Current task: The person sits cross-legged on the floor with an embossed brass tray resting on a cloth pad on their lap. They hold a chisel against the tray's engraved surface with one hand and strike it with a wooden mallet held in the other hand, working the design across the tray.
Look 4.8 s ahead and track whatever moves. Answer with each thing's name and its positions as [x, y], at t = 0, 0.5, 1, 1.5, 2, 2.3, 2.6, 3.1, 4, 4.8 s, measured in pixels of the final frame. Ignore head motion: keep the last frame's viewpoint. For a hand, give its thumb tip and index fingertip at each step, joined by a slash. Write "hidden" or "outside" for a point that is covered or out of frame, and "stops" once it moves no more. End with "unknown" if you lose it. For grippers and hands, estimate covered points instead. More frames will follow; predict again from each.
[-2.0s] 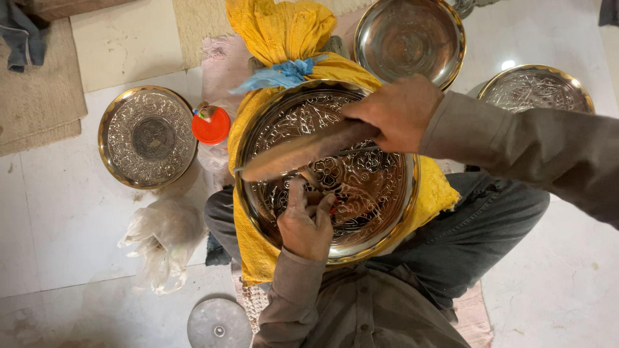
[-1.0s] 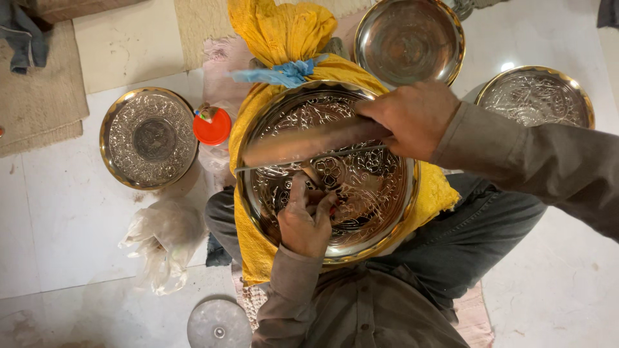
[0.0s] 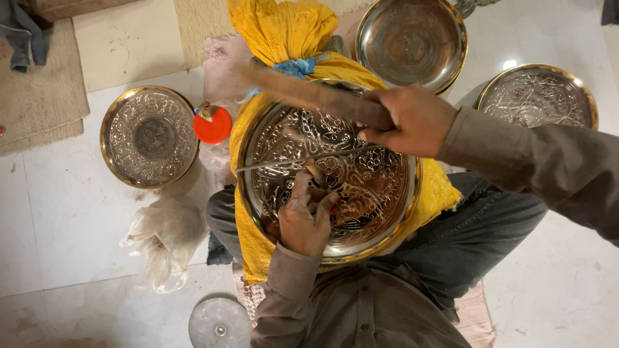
wooden mallet stick: [317, 97] [315, 97] [318, 137] [319, 126] [319, 138] [325, 107] [326, 102] [331, 85] [324, 145] [322, 124]
right hand: [366, 142]/[362, 115] [363, 140]/[361, 112] [384, 144]/[368, 121] [382, 143]/[371, 118] [385, 145]/[368, 122] [370, 143]/[371, 118] [366, 149]/[364, 122] [367, 140]/[366, 117] [385, 152]/[368, 126] [369, 147]/[369, 125]

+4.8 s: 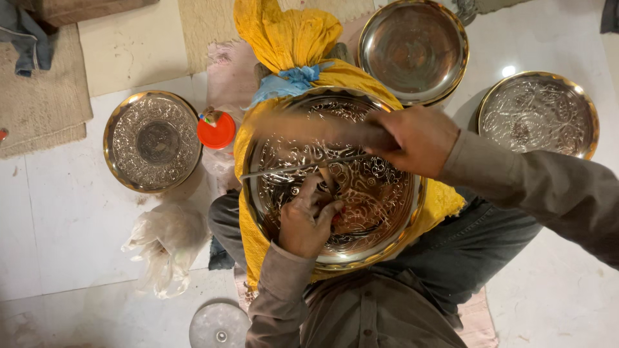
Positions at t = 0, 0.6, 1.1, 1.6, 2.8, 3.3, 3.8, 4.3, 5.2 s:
wooden mallet stick: [325, 130] [327, 132] [323, 128] [321, 115] [404, 127] [409, 111] [406, 113] [401, 114] [370, 146]
small engraving chisel: [329, 182] [328, 183] [329, 185] [331, 185] [352, 177] [353, 176] [355, 174] [353, 174] [349, 177]
left hand: [334, 205]/[332, 180] [339, 206]/[331, 184] [338, 209]/[333, 183] [334, 208]/[335, 186] [354, 204]/[352, 167] [353, 202]/[348, 167] stops
right hand: [371, 153]/[371, 131] [377, 155]/[368, 131] [367, 157]/[369, 135] [369, 157]/[368, 127] [423, 185]/[435, 164] [417, 171]/[418, 134] [422, 169]/[427, 146] [424, 166]/[431, 146] [421, 172]/[420, 153]

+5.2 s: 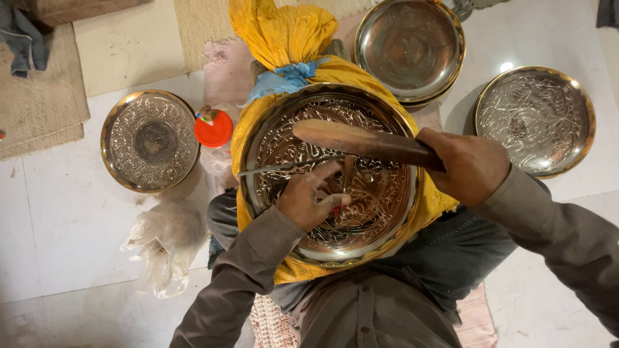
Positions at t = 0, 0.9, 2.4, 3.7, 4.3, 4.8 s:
wooden mallet stick: [368, 143] [383, 106] [349, 134] [356, 117] [371, 94] [364, 137]
small engraving chisel: [347, 174] [345, 173] [338, 175] [338, 173] [339, 173] [333, 171]
right hand: [419, 168]/[418, 149] [402, 158]/[404, 129] [403, 162]/[401, 138] [400, 155]/[402, 133] [397, 153]/[399, 119] [413, 167]/[413, 145]

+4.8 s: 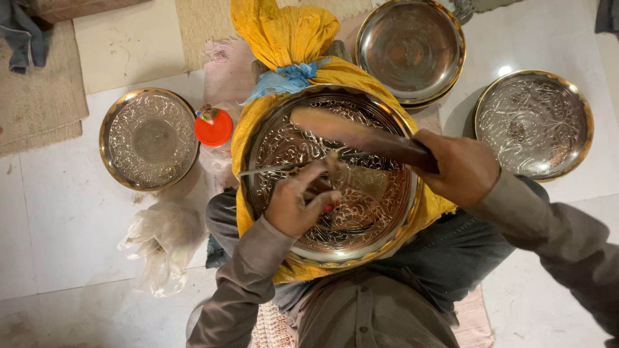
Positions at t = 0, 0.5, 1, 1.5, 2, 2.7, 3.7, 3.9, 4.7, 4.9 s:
wooden mallet stick: [364, 138] [444, 148] [369, 131] [348, 145] [458, 134] [436, 192] [450, 177] [445, 174] [440, 164] [472, 153]
small engraving chisel: [333, 171] [334, 173] [334, 173] [335, 177] [316, 163] [370, 193] [319, 163] [329, 169] [315, 154] [293, 142]
left hand: [337, 193]/[337, 164] [342, 199]/[338, 168] [339, 198]/[337, 169] [339, 200]/[332, 169] [338, 191]/[329, 168] [359, 220]/[366, 184] [324, 193]/[325, 166] [332, 196]/[334, 168] [326, 179]/[318, 161] [311, 166]/[302, 141]
right hand: [412, 169]/[413, 147] [440, 204]/[456, 180] [417, 168]/[404, 119] [412, 159]/[380, 122] [450, 185]/[461, 150] [451, 235]/[457, 195] [448, 220]/[459, 182] [446, 216]/[458, 176] [446, 205]/[460, 164] [459, 204]/[478, 165]

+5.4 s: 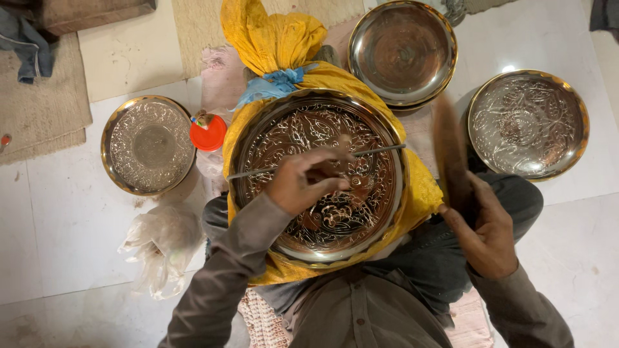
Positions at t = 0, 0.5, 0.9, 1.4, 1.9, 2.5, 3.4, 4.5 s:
wooden mallet stick: [453, 160] [444, 165] [438, 170] [433, 172] [437, 175] [442, 176] [441, 167] [415, 157]
small engraving chisel: [344, 157] [354, 143] [305, 162] [293, 172] [310, 168] [356, 162] [366, 166] [267, 160]
left hand: [344, 183]/[349, 156] [352, 171]/[358, 138] [314, 187]/[311, 159] [304, 196]/[298, 170] [319, 195]/[315, 167] [354, 189]/[360, 153] [361, 185]/[369, 154] [288, 177]/[273, 157]
right hand: [442, 211]/[458, 172] [442, 211]/[456, 172] [435, 213]/[446, 176] [431, 216]/[441, 181] [433, 220]/[444, 184] [440, 219]/[453, 181] [452, 209]/[461, 167] [423, 201]/[432, 161]

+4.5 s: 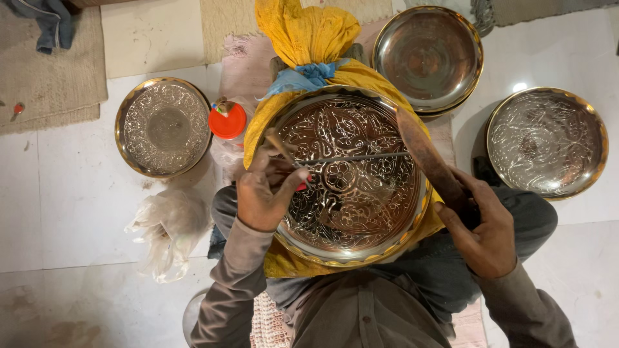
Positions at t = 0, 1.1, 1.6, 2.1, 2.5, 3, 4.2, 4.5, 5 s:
wooden mallet stick: [433, 164] [432, 188] [428, 183] [431, 181] [441, 172] [444, 173] [461, 172] [437, 193] [461, 193]
small engraving chisel: [285, 154] [372, 198] [369, 194] [369, 195] [374, 195] [375, 196] [379, 201] stops
left hand: [304, 173]/[291, 151] [365, 224]/[373, 190] [366, 221]/[365, 185] [364, 221]/[363, 184] [366, 222]/[369, 186] [368, 225]/[374, 187] [369, 227]/[384, 190] [368, 227]/[385, 192] [364, 227]/[386, 192]
right hand: [438, 209]/[451, 170] [453, 228]/[456, 185] [458, 219]/[451, 173] [464, 217]/[453, 173] [462, 209]/[464, 168] [467, 211]/[467, 168] [464, 219]/[472, 177] [476, 223]/[464, 183] [468, 222]/[470, 184]

